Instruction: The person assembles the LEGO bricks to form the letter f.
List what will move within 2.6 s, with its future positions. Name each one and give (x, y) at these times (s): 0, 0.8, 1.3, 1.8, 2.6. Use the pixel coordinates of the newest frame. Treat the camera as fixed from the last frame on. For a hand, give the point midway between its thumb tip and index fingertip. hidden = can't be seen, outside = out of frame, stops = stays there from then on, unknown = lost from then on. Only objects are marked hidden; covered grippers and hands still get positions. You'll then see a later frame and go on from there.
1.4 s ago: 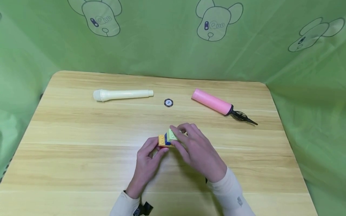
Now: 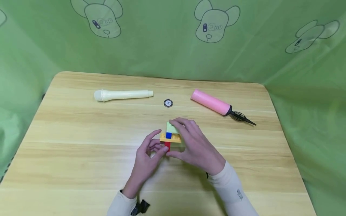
left hand: (173, 139) (179, 142) (177, 142) stops

